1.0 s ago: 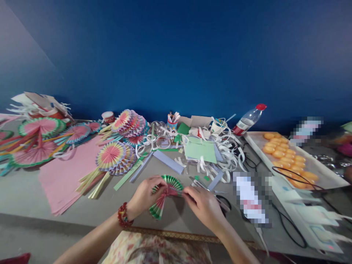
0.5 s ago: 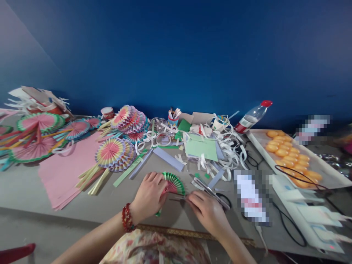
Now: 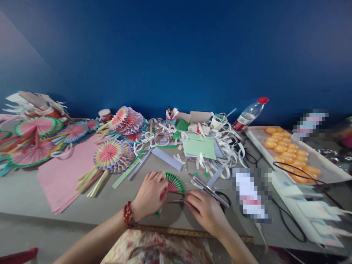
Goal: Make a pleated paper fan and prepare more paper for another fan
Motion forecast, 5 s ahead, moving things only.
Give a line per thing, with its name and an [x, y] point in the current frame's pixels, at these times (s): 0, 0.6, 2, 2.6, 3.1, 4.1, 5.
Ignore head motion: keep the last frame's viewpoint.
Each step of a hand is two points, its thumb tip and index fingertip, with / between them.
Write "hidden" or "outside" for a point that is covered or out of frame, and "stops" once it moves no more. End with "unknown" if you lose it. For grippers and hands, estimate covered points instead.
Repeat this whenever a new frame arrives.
green and pink pleated paper fan: [171, 187] [165, 192] [159, 199] [158, 211] stops
narrow folded lavender paper strip: [176, 201] [180, 215] [182, 207] [175, 209] [173, 208] [174, 208] [173, 203]
left hand: [165, 192]/[165, 192] [166, 189]/[163, 192] [155, 195]/[158, 199] [161, 204]/[161, 207] [165, 204]/[164, 208] [170, 213]/[167, 211] [169, 210]/[167, 209]
right hand: [188, 201]/[186, 204] [193, 208]/[190, 213] [192, 201]/[194, 206] [180, 208]/[187, 210] [178, 207]/[185, 207] [177, 206]/[185, 206] [180, 205]/[187, 207]

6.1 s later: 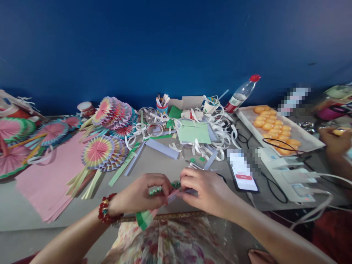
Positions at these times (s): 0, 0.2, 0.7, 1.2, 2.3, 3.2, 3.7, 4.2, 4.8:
green and pink pleated paper fan: [163, 202] [163, 202] [163, 200] [163, 200] [167, 194] [169, 192] [169, 190] [171, 191] [160, 187]
narrow folded lavender paper strip: [175, 194] [175, 193] [175, 192] [175, 191] hidden hidden hidden [184, 197] [175, 186]
left hand: [167, 200]/[168, 202] [165, 199]/[168, 200] [163, 198]/[169, 200] [162, 199]/[167, 201] [157, 201]/[166, 204] [159, 199]/[170, 202] [162, 197]/[170, 201] [157, 198]/[164, 204] [154, 181]/[156, 180]
right hand: [180, 192]/[186, 193] [181, 192]/[186, 193] [179, 190]/[186, 191] [179, 192]/[187, 185] [180, 197]/[181, 190] [174, 195]/[181, 196] [170, 200]/[177, 198] [183, 199]/[180, 188] [181, 181]/[179, 181]

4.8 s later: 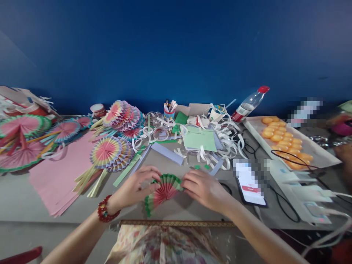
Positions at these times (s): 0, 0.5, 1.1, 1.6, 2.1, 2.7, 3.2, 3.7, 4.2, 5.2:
green and pink pleated paper fan: [164, 191] [160, 189] [160, 189] [160, 189] [160, 189] [160, 189] [162, 192] [159, 198] [164, 196] [164, 195]
narrow folded lavender paper strip: [179, 192] [174, 184] [180, 181] [173, 187] [173, 187] [173, 187] [183, 183] [178, 172] [164, 158] [167, 157]
narrow folded lavender paper strip: [141, 159] [141, 159] [144, 155] [168, 176] [179, 183] [180, 192] [176, 197] [187, 195] [170, 189] [168, 181]
left hand: [159, 184]/[160, 184] [137, 172]/[140, 173] [136, 163]/[137, 166] [154, 192]/[157, 196] [170, 201]/[170, 200] [151, 196]/[156, 196] [163, 187]/[168, 177] [164, 182]/[172, 171] [164, 179]/[159, 156] [165, 176]/[165, 164]
right hand: [185, 187]/[183, 187] [189, 184]/[181, 180] [190, 189]/[184, 186] [171, 176]/[169, 178] [180, 178]/[177, 183] [187, 195]/[183, 195] [185, 199]/[184, 202] [194, 199]/[193, 201] [175, 190]/[175, 193] [174, 185]/[171, 186]

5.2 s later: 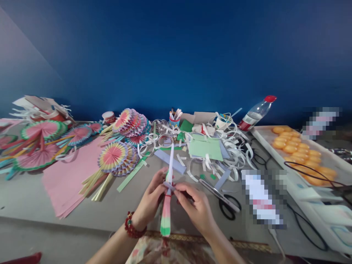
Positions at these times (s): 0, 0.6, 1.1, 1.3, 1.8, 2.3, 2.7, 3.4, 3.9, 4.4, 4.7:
green and pink pleated paper fan: [167, 203] [167, 195] [165, 201] [166, 203] [166, 200] [167, 201] [170, 204] [181, 202] [176, 210] [164, 207] [161, 202]
narrow folded lavender paper strip: [171, 163] [158, 165] [161, 166] [162, 167] [159, 169] [157, 170] [162, 177] [165, 193] [160, 205] hidden hidden
narrow folded lavender paper strip: [171, 188] [185, 193] [176, 188] [176, 189] [193, 197] [191, 201] [184, 202] [196, 205] [191, 203] [191, 197] [193, 192]
left hand: [168, 183]/[169, 170] [165, 180]/[158, 163] [167, 182]/[161, 161] [168, 185]/[163, 163] [164, 179]/[156, 160] [163, 179]/[152, 160] [169, 187]/[164, 170] [158, 194]/[147, 174] [177, 209]/[181, 198] [165, 200]/[168, 189] [160, 194]/[161, 186]
right hand: [177, 193]/[174, 194] [179, 199]/[174, 192] [176, 199]/[172, 192] [178, 200]/[171, 191] [186, 212]/[186, 207] [184, 220]/[182, 204] [178, 216]/[177, 182] [182, 213]/[188, 176] [178, 223]/[180, 175] [174, 214]/[171, 176] [173, 211]/[168, 183]

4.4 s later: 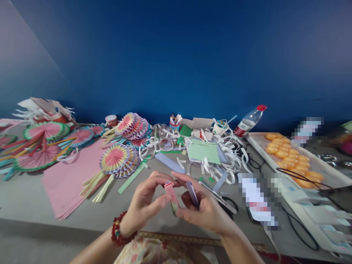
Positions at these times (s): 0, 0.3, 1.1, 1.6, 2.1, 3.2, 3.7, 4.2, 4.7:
green and pink pleated paper fan: [172, 196] [169, 192] [168, 179] [167, 176] [169, 173] [170, 171] [169, 169] [170, 169] [167, 168]
narrow folded lavender paper strip: [193, 194] [194, 190] [188, 176] [194, 187] [188, 173] [179, 173] [175, 174] [177, 172] [173, 171]
left hand: [169, 196]/[172, 187] [163, 191]/[165, 184] [164, 176]/[164, 172] [164, 172]/[165, 171] [165, 169]/[166, 167] [168, 172]/[168, 166] stops
right hand: [177, 210]/[173, 175] [176, 206]/[170, 183] [192, 181]/[188, 188] [189, 171]/[185, 181] [192, 172]/[186, 173] [185, 177]/[185, 180] [182, 178]/[180, 181] [182, 176]/[182, 178] [179, 173]/[178, 179]

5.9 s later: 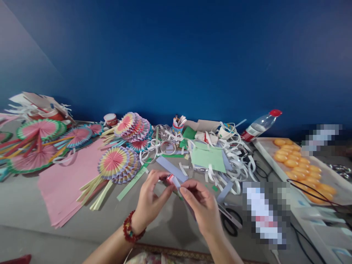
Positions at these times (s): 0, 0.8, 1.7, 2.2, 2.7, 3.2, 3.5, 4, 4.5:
narrow folded lavender paper strip: hidden hidden hidden hidden [172, 205] [166, 199] [165, 200] [163, 201] [161, 204]
narrow folded lavender paper strip: [179, 188] [182, 192] [183, 194] [184, 196] [184, 199] [192, 201] [188, 203] [186, 200] [184, 201]
right hand: [181, 188]/[181, 191] [183, 187]/[182, 190] [182, 186]/[181, 190] [183, 187]/[183, 190] [184, 187]/[183, 189] [193, 188]/[194, 190] [189, 193]/[188, 194] [185, 189]/[185, 192] [182, 189]/[182, 192]

